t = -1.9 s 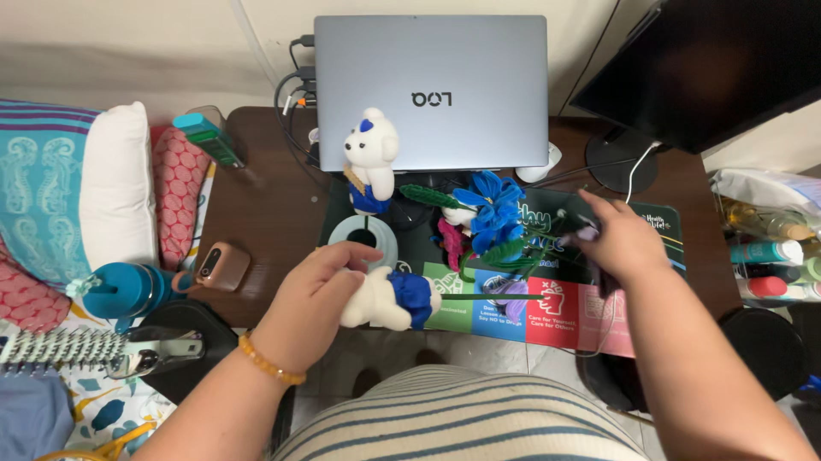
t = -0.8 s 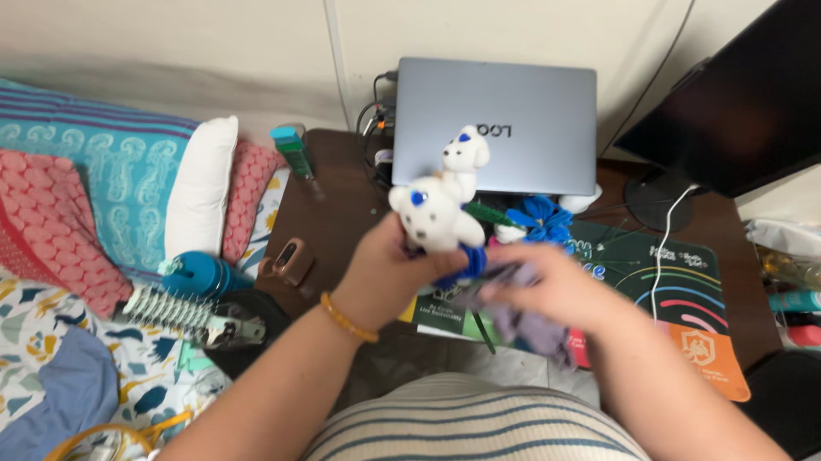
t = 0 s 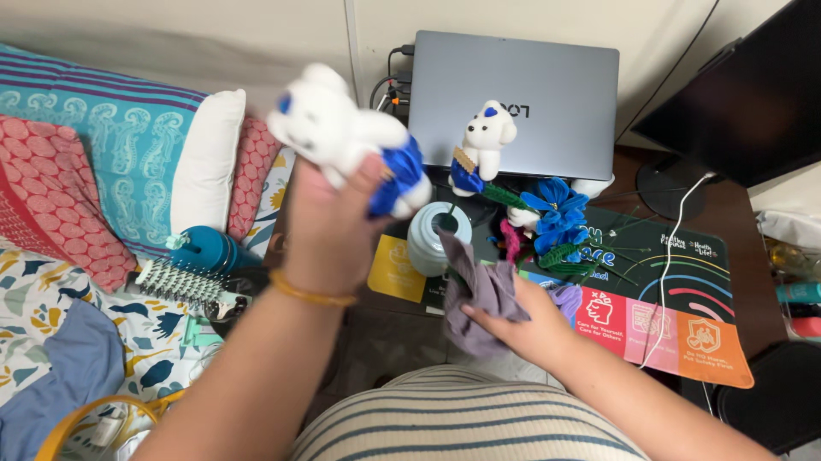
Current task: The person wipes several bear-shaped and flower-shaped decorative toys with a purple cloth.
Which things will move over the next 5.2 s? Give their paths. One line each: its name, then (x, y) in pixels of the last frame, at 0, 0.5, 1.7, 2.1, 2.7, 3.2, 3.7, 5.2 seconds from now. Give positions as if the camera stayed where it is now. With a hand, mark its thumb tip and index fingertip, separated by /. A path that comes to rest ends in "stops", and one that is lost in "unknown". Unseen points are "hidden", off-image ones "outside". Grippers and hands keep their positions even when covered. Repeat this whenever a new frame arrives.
white bear toy with blue skirt on a stem: (349, 141) (460, 235) (395, 154) (393, 145) (436, 142) (376, 96) (554, 249) (438, 163)
white bear toy with blue skirt on a stem: (482, 149) (482, 149) (482, 149) (482, 149) (482, 149) (482, 149) (482, 149) (483, 132)
purple knitted cloth: (481, 301) (516, 250) (555, 318) (556, 319) (537, 311) (517, 292) (568, 183) (478, 226)
left hand: (373, 163)/(364, 133) (464, 244)/(482, 215) (357, 126)/(404, 125) (394, 139)/(404, 122) (427, 171)/(432, 146) (419, 179)/(427, 162) (511, 308)/(529, 281) (442, 203)/(435, 175)
right hand: (468, 316)/(469, 279) (526, 251)/(490, 258) (547, 316)/(538, 289) (546, 316)/(538, 298) (534, 300)/(522, 276) (522, 299)/(516, 277) (606, 201)/(551, 187) (463, 188)/(472, 165)

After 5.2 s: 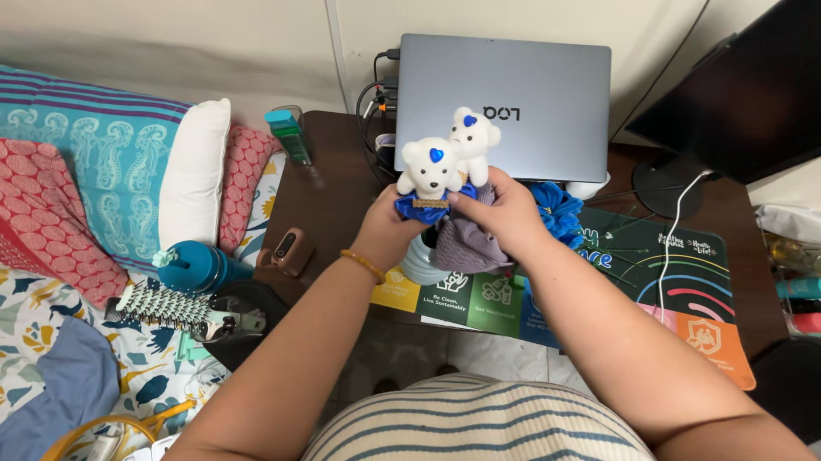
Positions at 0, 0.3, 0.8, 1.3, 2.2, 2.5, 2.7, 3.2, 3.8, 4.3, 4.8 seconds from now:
white bear toy with blue skirt on a stem: (428, 177) (411, 186) (433, 213) (422, 196) (426, 175) (415, 183) (419, 188) (441, 182) stops
white bear toy with blue skirt on a stem: (472, 146) (457, 153) (486, 165) (491, 178) (481, 164) (483, 175) (481, 183) (487, 173) (497, 221) stops
purple knitted cloth: (470, 239) (484, 239) (491, 245) (501, 249) (500, 211) (519, 206) (526, 202) (558, 177) (613, 285) (590, 273) (593, 269)
left hand: (433, 217)/(426, 189) (424, 225)/(421, 190) (434, 246)/(433, 211) (435, 238)/(428, 205) (452, 182)/(420, 133) (409, 194)/(423, 157) (407, 199)/(437, 166) (475, 197)/(479, 140) (459, 239)/(476, 154) (527, 331)/(524, 314) (528, 236)/(504, 207)
right hand: (454, 202)/(462, 178) (467, 205)/(458, 180) (479, 195)/(464, 187) (479, 214)/(468, 180) (465, 171)/(489, 132) (498, 196)/(467, 156) (514, 195)/(467, 170) (558, 187)/(533, 85) (607, 268)/(595, 248) (574, 251)/(575, 235) (582, 242)/(579, 235)

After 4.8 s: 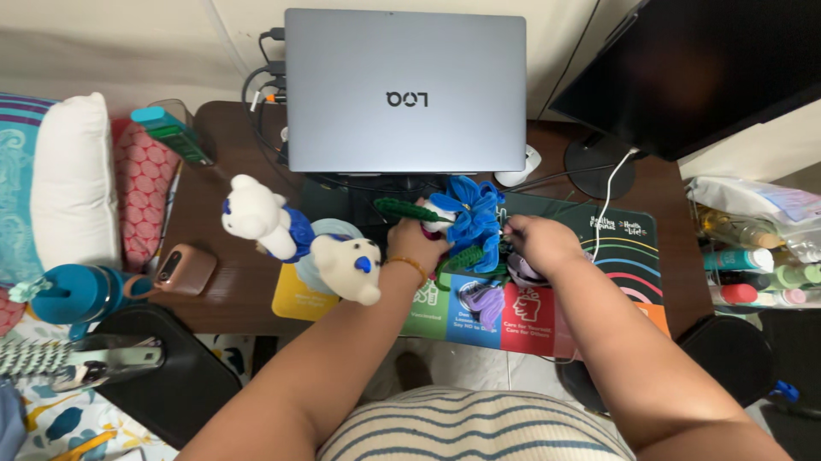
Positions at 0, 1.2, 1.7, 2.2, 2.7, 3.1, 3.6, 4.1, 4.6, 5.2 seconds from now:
white bear toy with blue skirt on a stem: (436, 219) (450, 332) (325, 369) outside (132, 350) outside outside outside outside (135, 333)
purple knitted cloth: (525, 266) (554, 260) (566, 276) (447, 426) (376, 390) (303, 427) (385, 370) (443, 390) (454, 395) (391, 385)
left hand: (452, 238)/(426, 207) (439, 358)/(444, 310) (376, 341)/(331, 261) (214, 309)/(85, 228) (132, 263)/(172, 199) (213, 394)/(241, 307) outside/(16, 184) outside (22, 192)/(35, 170) (313, 326)/(266, 229)
right hand: (512, 238)/(509, 230) (539, 233)/(539, 218) (629, 270)/(591, 209) (426, 442)/(414, 367) (366, 370)/(355, 335) (314, 356)/(299, 315) (380, 355)/(369, 324) (435, 364)/(424, 339) (445, 373)/(437, 349) (381, 363)/(373, 347)

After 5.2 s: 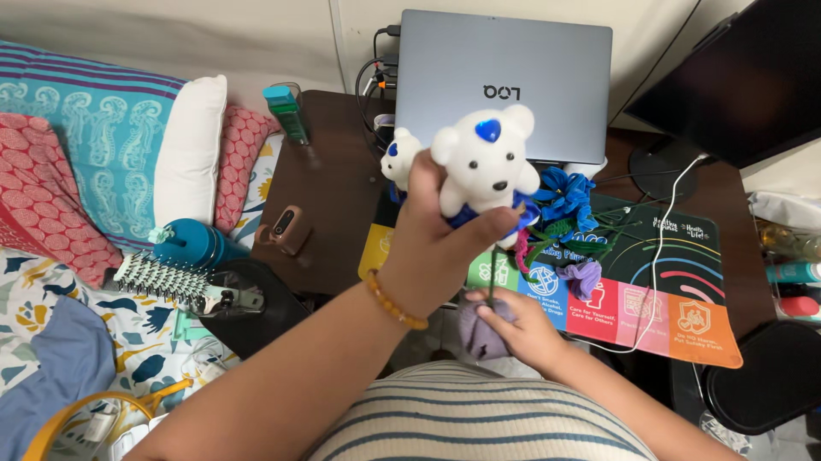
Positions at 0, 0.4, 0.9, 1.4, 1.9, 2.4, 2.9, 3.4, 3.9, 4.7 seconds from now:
white bear toy with blue skirt on a stem: (402, 159) (402, 159) (402, 159) (402, 159) (402, 159) (402, 159) (402, 159) (426, 191) (421, 190) (423, 211)
white bear toy with blue skirt on a stem: (486, 169) (408, 160) (498, 262) (319, 150) (423, 95) (517, 82) (525, 74) (531, 68) (481, 103) (452, 149)
purple knitted cloth: (485, 329) (489, 313) (633, 272) (639, 263) (633, 279) (603, 159) (620, 156) (599, 136) (538, 155) (632, 156)
left hand: (513, 219)/(475, 152) (428, 202)/(401, 140) (484, 311)/(483, 249) (369, 242)/(338, 161) (408, 94)/(393, 48) (516, 126)/(515, 53) (531, 128)/(512, 51) (402, 215)/(435, 156) (422, 218)/(404, 162) (444, 173)/(447, 117)
right hand: (478, 309)/(469, 296) (502, 277)/(477, 275) (650, 299)/(610, 259) (676, 265)/(642, 256) (634, 244)/(622, 159) (572, 82)/(573, 97) (562, 67)/(527, 78) (575, 48)/(556, 44) (490, 115)/(484, 70) (600, 137)/(574, 44)

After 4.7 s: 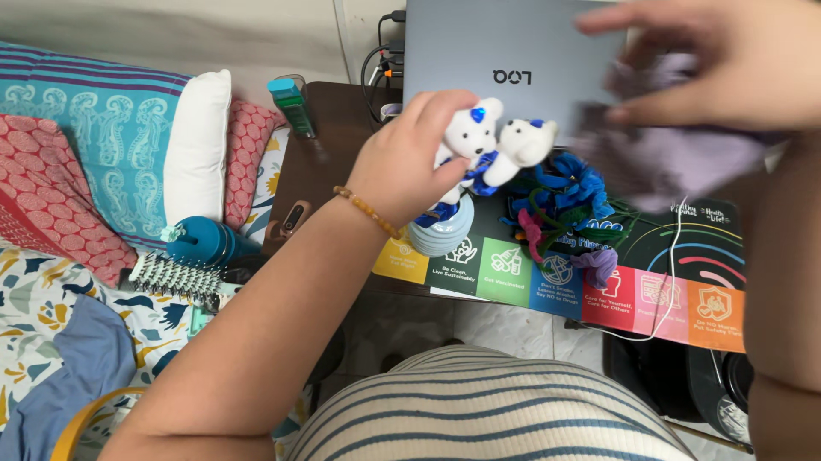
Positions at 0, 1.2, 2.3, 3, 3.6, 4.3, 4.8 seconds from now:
white bear toy with blue skirt on a stem: (443, 202) (433, 193) (450, 172) (427, 179) stops
white bear toy with blue skirt on a stem: (520, 147) (493, 178) (502, 176) (485, 206) stops
white bear toy with blue skirt on a stem: (471, 138) (449, 123) (485, 132) stops
purple knitted cloth: (661, 143) (545, 185) (542, 229) (604, 243) (529, 277) (554, 291) (653, 171)
green pipe-cleaner leaf on a stem: hidden hidden hidden hidden hidden (630, 217) (645, 120)
left hand: (463, 163)/(468, 105) (456, 139)/(436, 81) (472, 222)/(492, 89) (501, 248)/(510, 153) (501, 283)/(527, 260) (537, 275)/(534, 258) (617, 176)/(610, 149)
right hand: (627, 125)/(600, 26) (525, 204)/(482, 129) (504, 213)/(496, 170) (638, 213)/(633, 198) (616, 222)/(597, 207) (653, 206)/(649, 195) (645, 231)/(632, 217)

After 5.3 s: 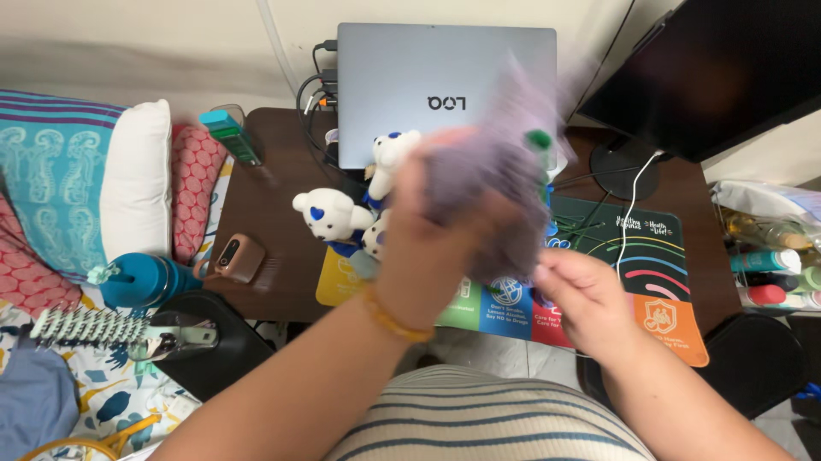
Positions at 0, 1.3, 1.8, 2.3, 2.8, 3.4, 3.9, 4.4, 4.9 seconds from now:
white bear toy with blue skirt on a stem: (333, 218) (333, 218) (333, 218) (333, 218) (335, 206) (336, 204) (333, 197) (332, 195) (327, 210)
white bear toy with blue skirt on a stem: (391, 164) (391, 164) (391, 164) (391, 164) (408, 168) (394, 162) (383, 165) (396, 169) (410, 173)
purple knitted cloth: (494, 186) (433, 333) (345, 316) (323, 299) (319, 264) (337, 267) (344, 259) (343, 265) (289, 308)
green pipe-cleaner leaf on a stem: (539, 147) (661, 148) (620, 99) (437, 152) (451, 175) stops
left hand: (466, 183)/(433, 141) (408, 352)/(411, 324) (343, 340)/(331, 318) (330, 276)/(310, 235) (343, 249)/(336, 179) (351, 241)/(324, 185) (352, 235)/(322, 175) (343, 215)/(329, 170) (274, 266)/(258, 209)
right hand: (538, 275)/(520, 265) (694, 140)/(688, 125) (527, 148)/(537, 143) (412, 225)/(406, 212) (436, 188)/(427, 144) (415, 175)/(375, 130) (427, 192)/(365, 131) (410, 190)/(415, 151) (435, 136)/(420, 159)

